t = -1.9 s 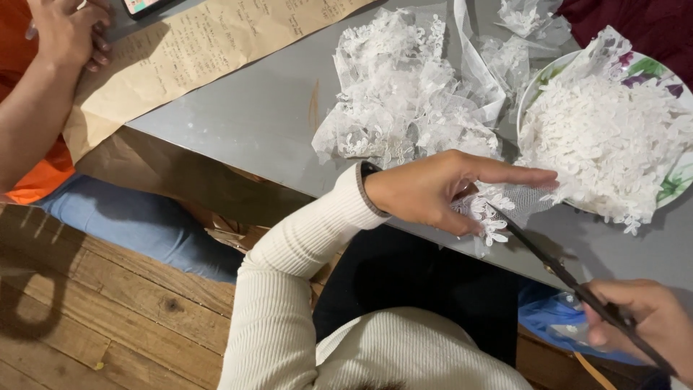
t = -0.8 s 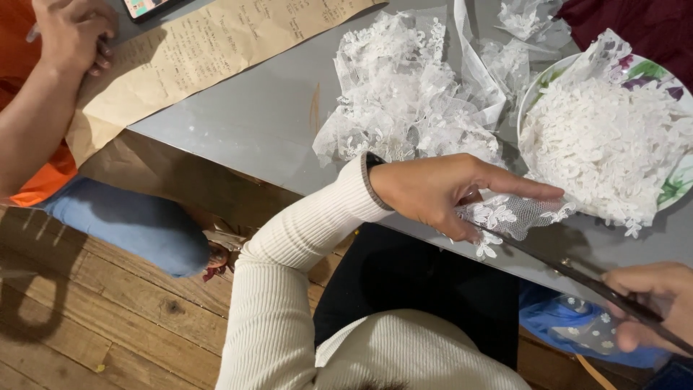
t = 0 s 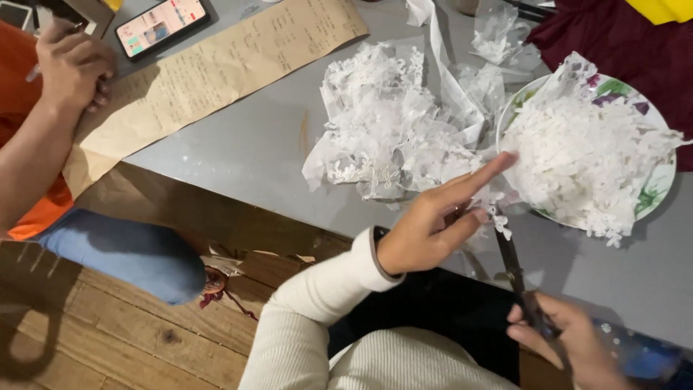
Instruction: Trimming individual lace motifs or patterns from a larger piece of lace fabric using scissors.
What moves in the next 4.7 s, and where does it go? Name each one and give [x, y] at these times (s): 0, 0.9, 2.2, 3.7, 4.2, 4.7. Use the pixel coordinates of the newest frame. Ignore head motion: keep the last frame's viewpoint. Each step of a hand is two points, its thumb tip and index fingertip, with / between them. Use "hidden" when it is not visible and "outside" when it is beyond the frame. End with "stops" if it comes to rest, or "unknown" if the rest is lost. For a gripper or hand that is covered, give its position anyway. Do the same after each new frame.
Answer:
black metal scissors: [520, 287] [506, 281] [504, 276] [554, 243] [566, 216] [566, 216]
white floral lace piece: [496, 208] [492, 211] [491, 206] [443, 180] [461, 174] [460, 163]
left hand: [485, 213]/[502, 154] [485, 216]/[489, 158] [491, 221]/[484, 165] [424, 174]/[428, 152] [444, 171]/[449, 154] [440, 168]/[441, 154]
right hand: [509, 329]/[513, 325] [504, 320]/[504, 326] [488, 310]/[500, 323] [552, 288]/[576, 260] unknown

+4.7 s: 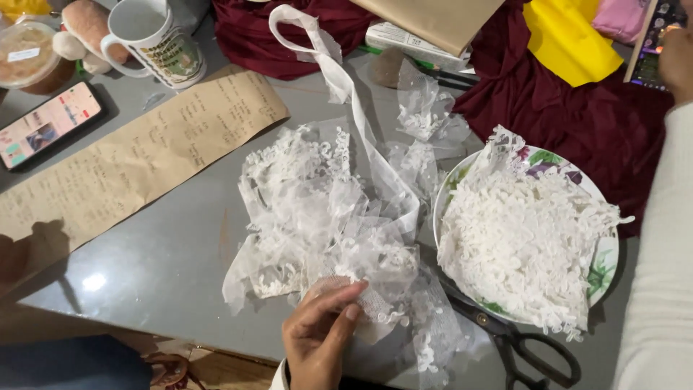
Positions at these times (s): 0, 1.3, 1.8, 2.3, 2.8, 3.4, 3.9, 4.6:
black metal scissors: [507, 336] [507, 336] [507, 336] [507, 336] [507, 336] [507, 336] [507, 336] [487, 332]
white floral lace piece: [379, 298] [379, 299] [366, 313] [360, 315] [365, 320] [371, 319] [357, 296] [346, 319]
left hand: [356, 307]/[358, 288] [350, 310]/[351, 292] [347, 315]/[340, 300] [345, 323]/[341, 310] [346, 325]/[348, 313] [355, 325]/[356, 312] [344, 303]/[337, 276] [345, 323]/[336, 288]
right hand: [670, 28]/outside [684, 22]/[676, 3] [681, 20]/outside [677, 24]/outside [674, 22]/outside outside unknown

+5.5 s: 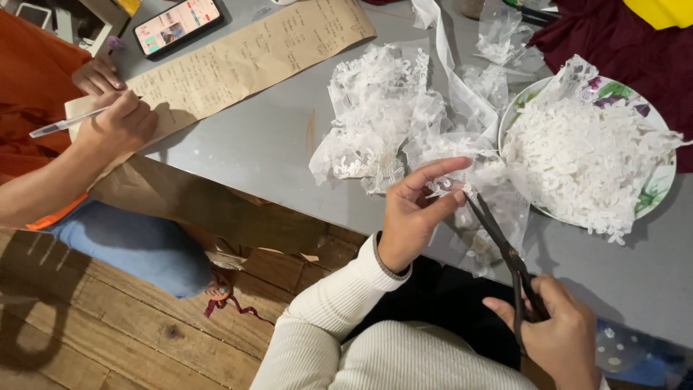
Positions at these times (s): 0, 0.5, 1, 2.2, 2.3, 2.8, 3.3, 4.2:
black metal scissors: [513, 263] [502, 251] [496, 246] [495, 257] [495, 257] [511, 260] [512, 268] [521, 271]
white floral lace piece: [466, 184] [458, 185] [455, 184] [467, 188] [467, 188] [469, 191] [469, 185] [481, 204]
left hand: [463, 192]/[464, 163] [458, 194]/[456, 161] [463, 198]/[455, 162] [478, 200]/[474, 159] [479, 200]/[475, 159] [482, 207]/[490, 161] [475, 205]/[460, 137] [483, 215]/[493, 160]
right hand: [489, 302]/[533, 313] [480, 290]/[531, 294] [474, 288]/[524, 297] [505, 296]/[510, 315] [506, 295]/[510, 315] [519, 304]/[529, 322] [523, 303]/[530, 326] [537, 312]/[537, 324]

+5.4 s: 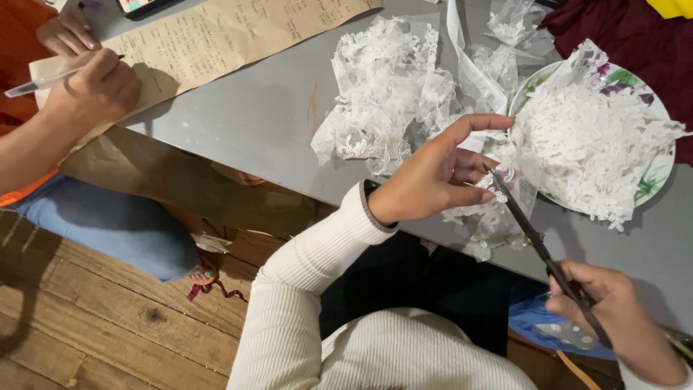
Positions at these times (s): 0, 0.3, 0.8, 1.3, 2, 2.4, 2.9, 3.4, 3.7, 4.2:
black metal scissors: [541, 249] [546, 254] [545, 254] [540, 254] [555, 262] [540, 261] [528, 249] [514, 244] stops
white floral lace piece: [496, 186] [496, 188] [495, 190] [495, 192] [491, 204] [496, 197] [492, 194] [494, 186] stops
left hand: [492, 199]/[512, 126] [492, 197]/[512, 128] [492, 202]/[516, 130] [492, 204]/[516, 130] [486, 216]/[517, 139] [493, 212]/[515, 142] [489, 190]/[485, 130] [490, 187]/[476, 122] [489, 191]/[475, 124] [488, 182]/[473, 120]
right hand: [539, 302]/[552, 305] [539, 306]/[565, 310] [543, 306]/[559, 302] [540, 305]/[554, 309] [558, 318]/[590, 321] [541, 315]/[555, 312] [517, 294]/[538, 304] [507, 282]/[513, 297] stops

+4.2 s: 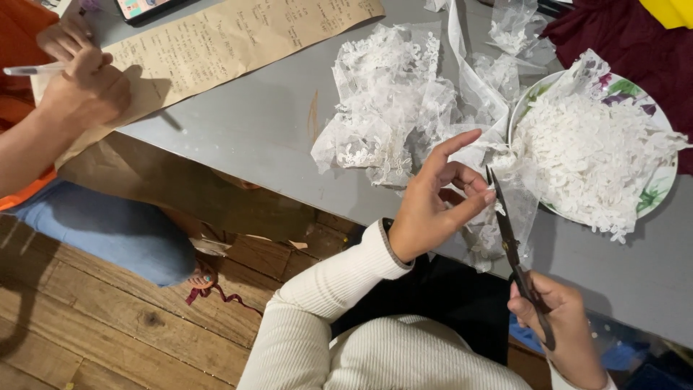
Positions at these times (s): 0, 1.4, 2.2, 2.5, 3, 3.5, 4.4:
black metal scissors: [513, 256] [539, 262] [549, 264] [554, 266] [550, 265] [551, 259] [529, 260]
white floral lace piece: [494, 202] [478, 213] [482, 216] [479, 216] [478, 218] [478, 215] [489, 208]
left hand: [492, 196]/[477, 133] [492, 219]/[479, 119] [491, 224]/[496, 118] [489, 223]/[500, 118] [486, 223]/[508, 116] [487, 221]/[501, 114] [500, 212]/[507, 106]
right hand: [506, 296]/[515, 309] [536, 313]/[548, 305] [548, 308]/[564, 308] [554, 315]/[569, 309] [554, 308]/[569, 309] [548, 308]/[581, 303] [523, 310]/[534, 310]

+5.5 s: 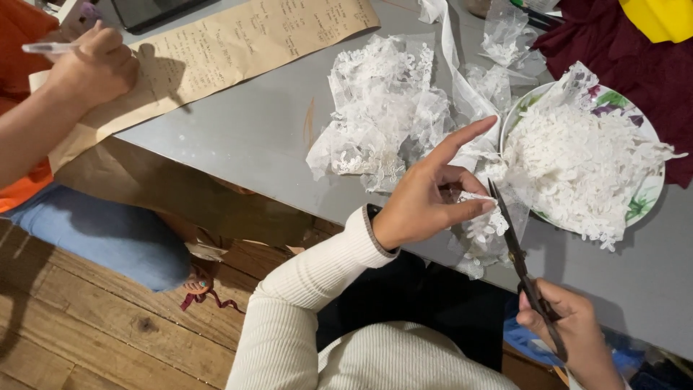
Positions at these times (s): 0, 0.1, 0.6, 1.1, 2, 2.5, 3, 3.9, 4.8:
black metal scissors: [521, 268] [523, 268] [553, 239] [598, 231] [490, 214] [469, 199] [469, 199] [464, 192] [549, 241]
white floral lace piece: [485, 214] [486, 216] [485, 195] [489, 190] [471, 202] [520, 241] [581, 163] hidden hidden
sheer white mesh scrap: hidden hidden hidden [498, 253] [498, 253] [498, 253] [498, 253] [498, 253] [474, 212]
left hand: [494, 207]/[490, 121] [494, 209]/[491, 121] [476, 186]/[471, 115] [475, 196]/[479, 160] [464, 189]/[477, 166] [518, 247]/[531, 225] [394, 191]/[394, 166] [361, 162]/[349, 134] [458, 194]/[481, 183]
right hand: [514, 311]/[525, 317] [515, 312]/[529, 319] [538, 287]/[541, 285] [530, 274]/[539, 267] [493, 234]/[492, 208] [529, 248]/[542, 241] [554, 168]/[586, 150] [501, 235]/[494, 199] [546, 288]/[568, 270]

